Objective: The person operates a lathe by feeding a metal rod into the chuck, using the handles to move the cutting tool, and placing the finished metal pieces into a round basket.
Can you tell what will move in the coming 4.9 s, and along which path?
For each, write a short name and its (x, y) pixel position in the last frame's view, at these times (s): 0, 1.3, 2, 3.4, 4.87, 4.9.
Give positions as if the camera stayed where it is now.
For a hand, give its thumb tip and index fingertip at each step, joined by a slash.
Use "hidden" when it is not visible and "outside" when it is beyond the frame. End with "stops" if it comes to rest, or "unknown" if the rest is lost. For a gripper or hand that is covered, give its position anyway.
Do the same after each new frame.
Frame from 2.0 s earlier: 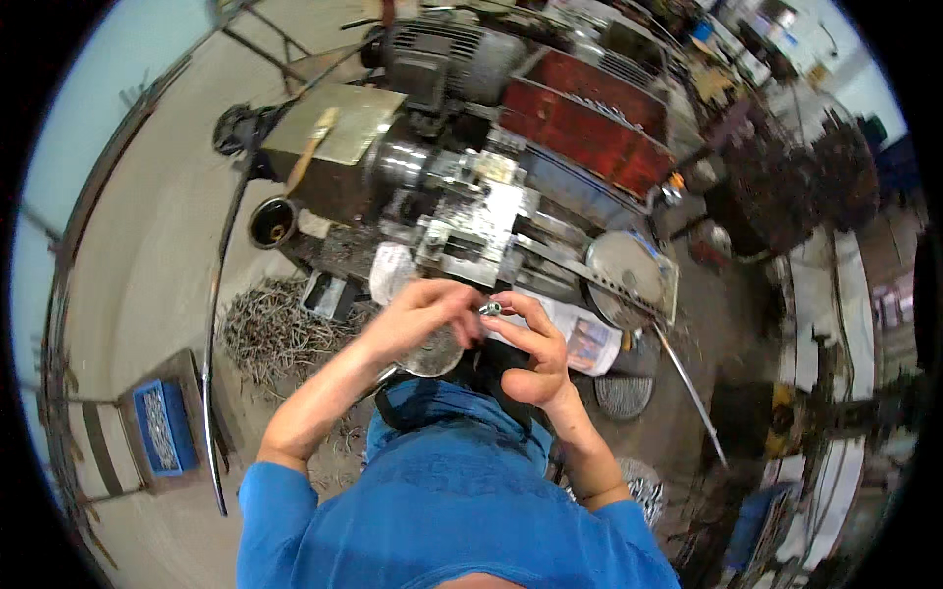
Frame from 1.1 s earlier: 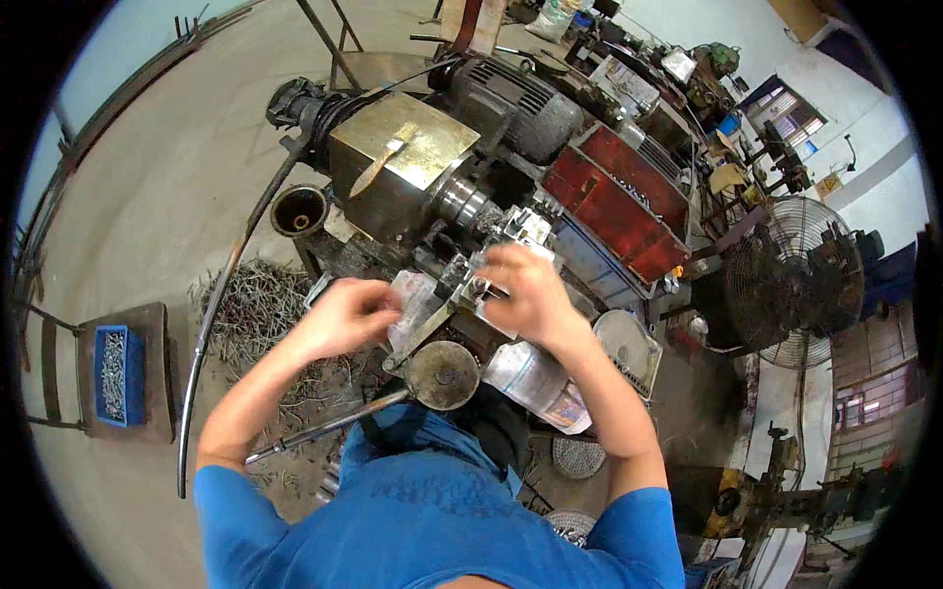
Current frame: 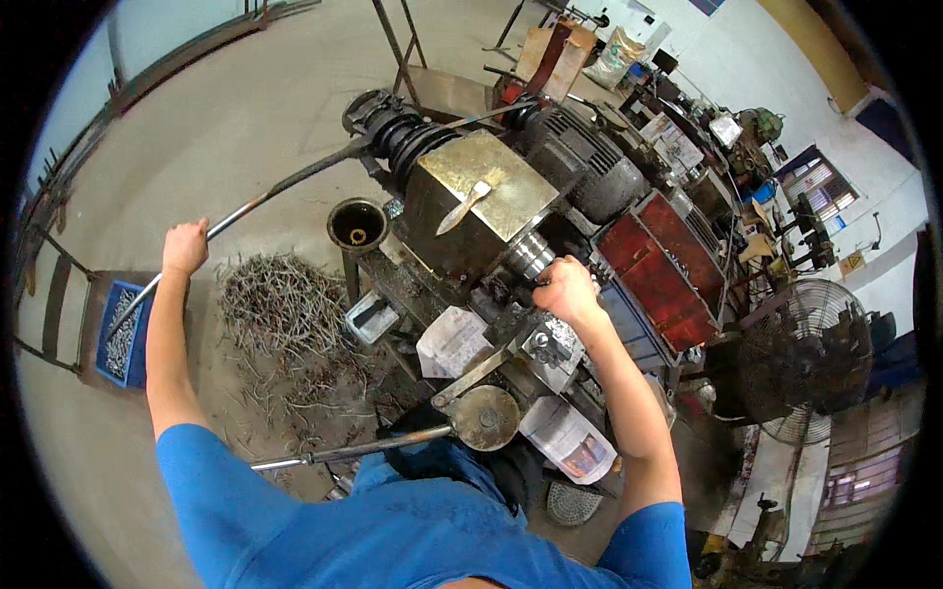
long bent clamping lever: (236, 216) (249, 216) (249, 216) (267, 265) (264, 239) (263, 243)
straight steel feed lever on large disc: hidden (589, 515) (622, 518) (650, 522) stops
lathe tool carriage: (557, 336) (512, 305) (507, 302) (564, 326) stops
small black switch handle: (368, 314) hidden (336, 286) (376, 316) stops
left hand: (198, 238)/(199, 231) (284, 338)/(278, 334) (335, 298)/(327, 286) (281, 291)/(255, 286) (263, 259)/(264, 238) (260, 264)/(264, 232)
right hand: (543, 294)/(543, 283) (562, 553)/(571, 555) (618, 544)/(628, 543) (525, 288)/(526, 282) (553, 565)/(555, 566) (557, 565)/(560, 564)

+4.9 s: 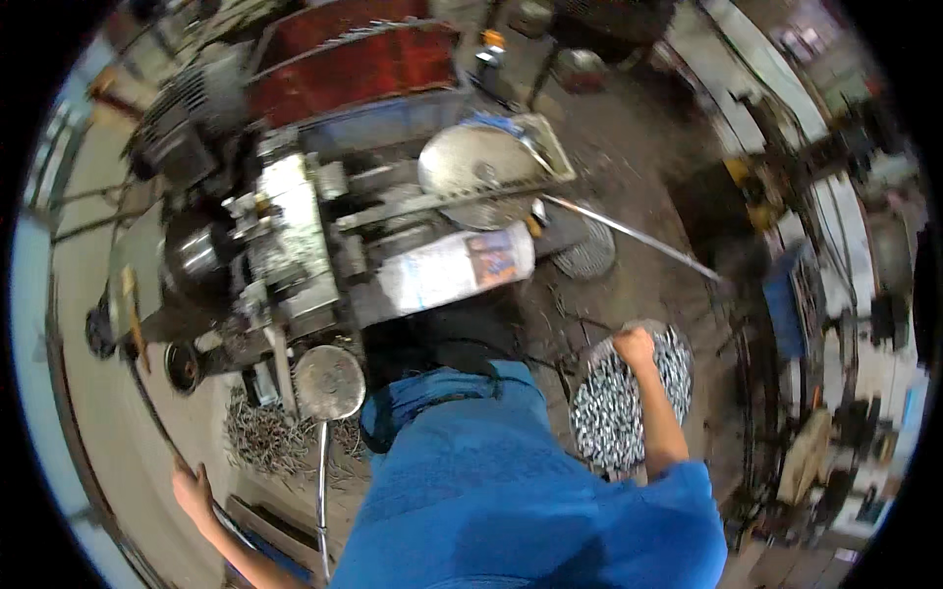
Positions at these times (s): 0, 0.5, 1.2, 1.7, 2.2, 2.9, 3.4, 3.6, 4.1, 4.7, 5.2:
long bent clamping lever: (180, 459) (182, 477) (182, 477) (182, 477) (178, 481) (136, 481) (119, 491) stops
straight steel feed lever on large disc: (637, 236) (637, 236) (637, 236) (637, 236) (637, 236) (637, 236) (637, 236) (654, 242) (595, 279) (576, 278) (637, 231)
small shiny metal piece: hidden (298, 334) (241, 340) (232, 246) (235, 226) (231, 234) (227, 241) stops
left hand: (196, 467)/(174, 454) (307, 339)/(301, 344) (240, 346)/(260, 366) (187, 403)/(191, 394) (226, 490)/(220, 495) (180, 482)/(175, 482) (256, 402)/(247, 398) (250, 394)/(242, 393) (253, 432)/(250, 431) (266, 438)/(265, 437) (264, 380)/(261, 395)
right hand: (615, 342)/(618, 335) (350, 366)/(313, 346) (296, 362)/(255, 363) (266, 262)/(249, 255) (263, 245)/(253, 239) (266, 250)/(248, 237) (480, 228)/(464, 197) (584, 226)/(583, 193) (614, 325)/(624, 315) (600, 332)/(609, 318) (586, 241)/(591, 208)

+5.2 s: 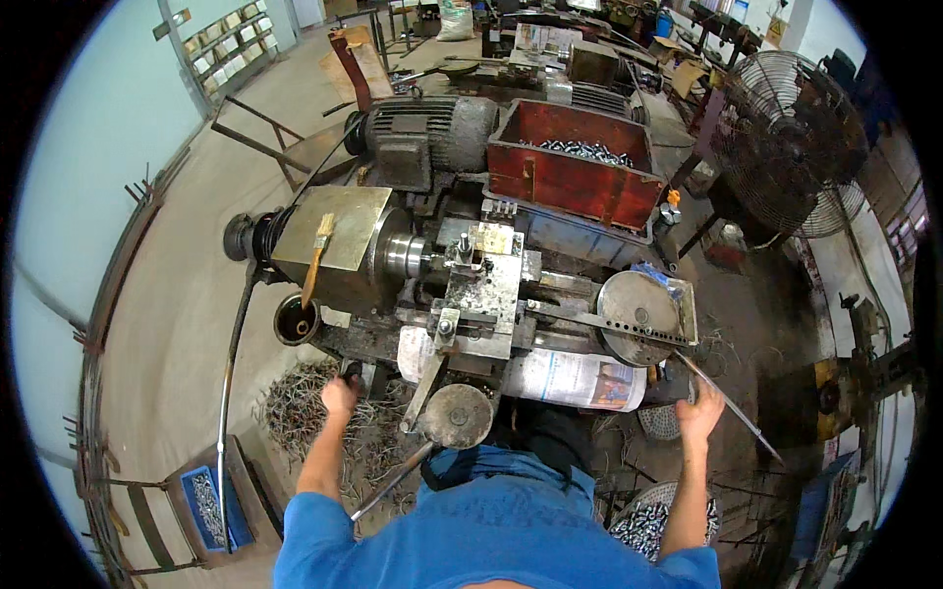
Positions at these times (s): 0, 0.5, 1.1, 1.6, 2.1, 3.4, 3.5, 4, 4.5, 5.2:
long bent clamping lever: (230, 371) (230, 371) (238, 401) (249, 378) (246, 342) (250, 401) (250, 401) (250, 401) (251, 400) (212, 369)
small black switch handle: (354, 383) (333, 374) (359, 377) stops
small shiny metal piece: (435, 258) (435, 258) (507, 189) (576, 129) hidden hidden hidden hidden hidden hidden
small shiny metal piece: hidden hidden hidden hidden hidden (476, 388) (475, 384) (435, 298) (435, 282) (435, 264)
left hand: (357, 377)/(343, 386) (341, 381)/(331, 373) (283, 402)/(261, 407) (272, 385)/(272, 391) (241, 359)/(242, 358) (465, 378)/(481, 393) (471, 378)/(473, 391) (364, 352)/(364, 339) (255, 425)/(247, 421) (215, 386)/(208, 381)
right hand: (687, 401)/(702, 375) (542, 305)/(534, 273) (446, 282)/(450, 272) (579, 183)/(572, 145) (708, 455)/(714, 440) (500, 428)/(478, 402) (493, 421)/(476, 396) (465, 328)/(446, 308) (450, 281)/(447, 269) (453, 286)/(442, 263)

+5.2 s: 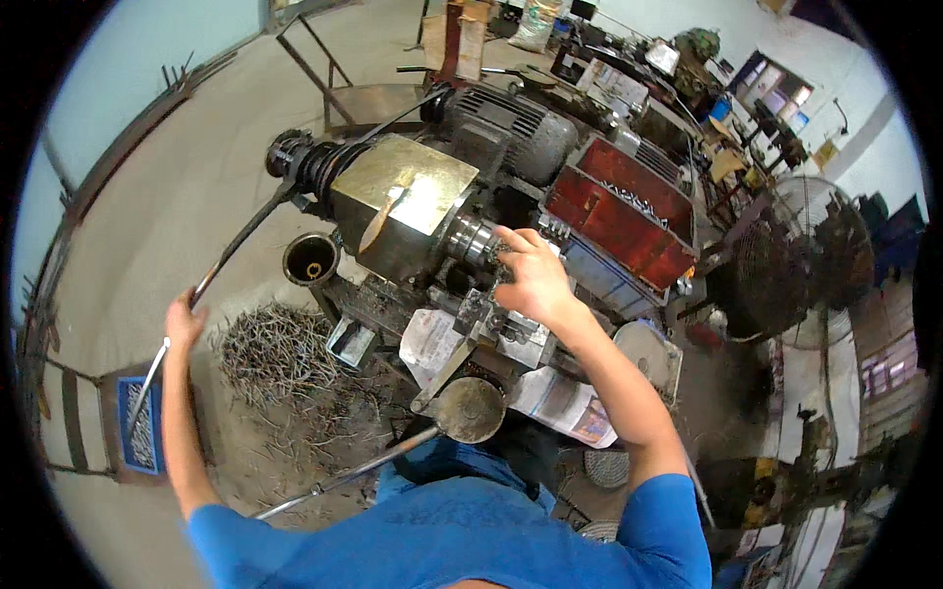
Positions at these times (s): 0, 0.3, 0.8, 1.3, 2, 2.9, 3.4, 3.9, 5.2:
long bent clamping lever: (203, 284) (226, 291) (226, 291) (226, 291) (226, 291) (204, 311) (245, 324) (251, 294) hidden
straight steel feed lever on large disc: (697, 483) (697, 483) (678, 471) (609, 479) (678, 469) stops
lathe tool carriage: (519, 317) (519, 317) (492, 292) (482, 288) (484, 290) (523, 302) stops
left hand: (198, 303)/(191, 295) (340, 353)/(330, 339) (303, 348)/(295, 338) (285, 383)/(283, 380) (335, 341)/(320, 328) (202, 291)/(192, 292) (253, 337)/(245, 339) (255, 317)/(247, 317) (385, 337)/(386, 307)
right hand: (506, 285)/(501, 260) (620, 366)/(620, 331) (671, 484)/(681, 475) (584, 519)/(596, 516) (677, 471)/(695, 454) (480, 277)/(483, 268) (509, 264)/(513, 256) (627, 372)/(631, 338) (580, 504)/(603, 480)

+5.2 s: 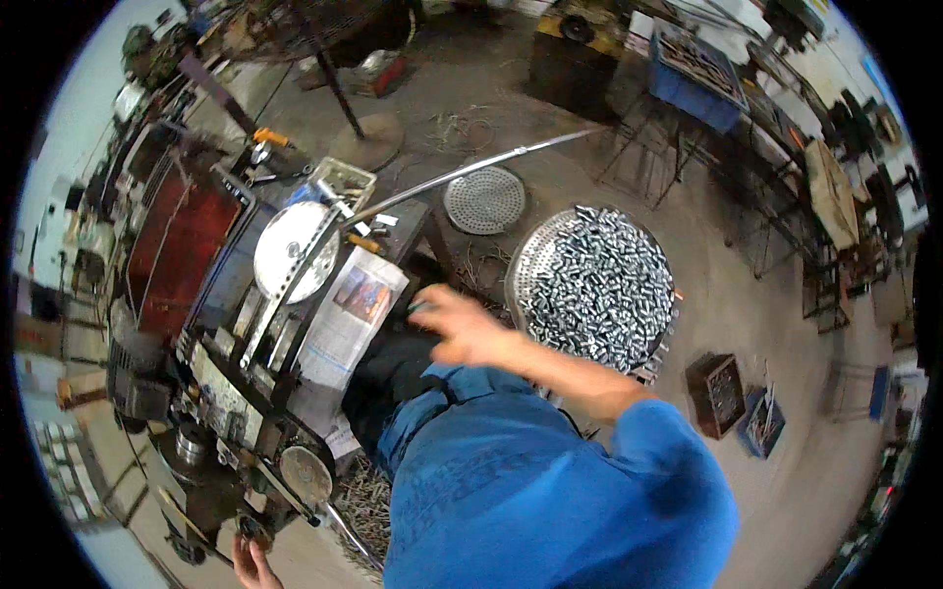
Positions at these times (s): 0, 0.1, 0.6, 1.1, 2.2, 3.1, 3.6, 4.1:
small shiny metal piece: (418, 306) (353, 364) (312, 438) (328, 437) (322, 438) hidden hidden (196, 429)
left hand: (248, 543)/(236, 532) (245, 502)/(238, 491) (307, 441)/(317, 448) (327, 442)/(327, 442) (296, 478)/(298, 472) outside outside (316, 534)/(309, 534)
right hand: (440, 352)/(415, 317) (391, 409)/(357, 381) (356, 464)/(341, 450) (369, 460)/(366, 448) (360, 448)/(343, 443) (218, 416)/(213, 416) (209, 417)/(205, 410) (229, 353)/(214, 356)

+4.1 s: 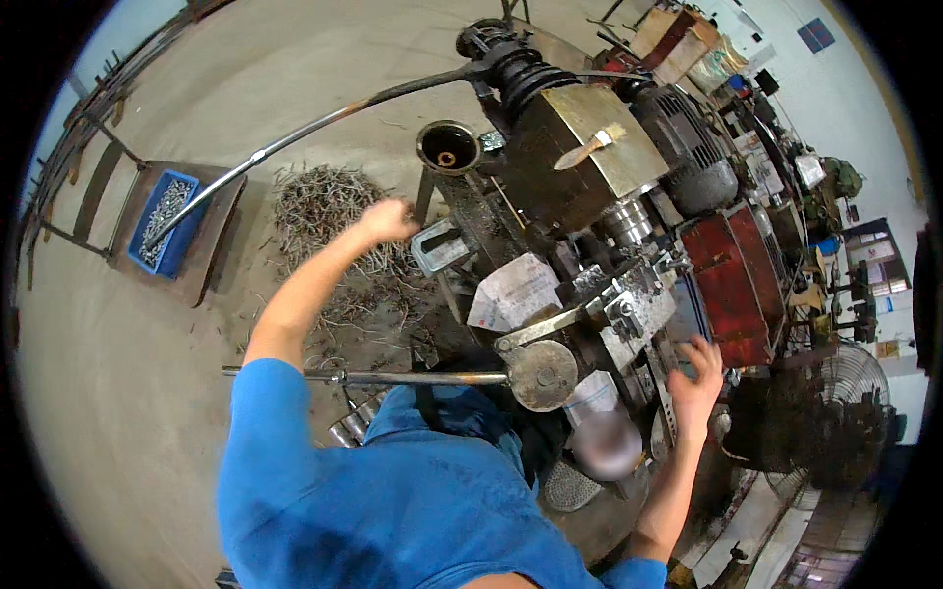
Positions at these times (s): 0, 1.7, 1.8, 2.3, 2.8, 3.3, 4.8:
long bent clamping lever: (295, 135) (295, 135) (295, 135) (295, 135) (295, 135) (339, 126) (339, 152)
straight steel feed lever on large disc: hidden (605, 503) (605, 504) (649, 525) (667, 540) stops
steel cross-slide lever on small disc: (368, 377) (420, 367) (420, 367) (410, 378) stops
lathe tool carriage: (634, 309) (620, 292) (621, 294) (616, 296) (642, 307) stops
left hand: (412, 226)/(412, 212) (463, 369)/(462, 356) (462, 370)/(461, 357) (434, 235)/(422, 224) (430, 250)/(419, 236) (387, 147)/(384, 133) (355, 178)/(342, 182)
right hand: (681, 373)/(687, 348) (560, 532)/(569, 532) (559, 532)/(569, 532) (639, 532)/(657, 529) (633, 497)/(645, 486) (651, 291)/(657, 268) (689, 353)/(713, 320)

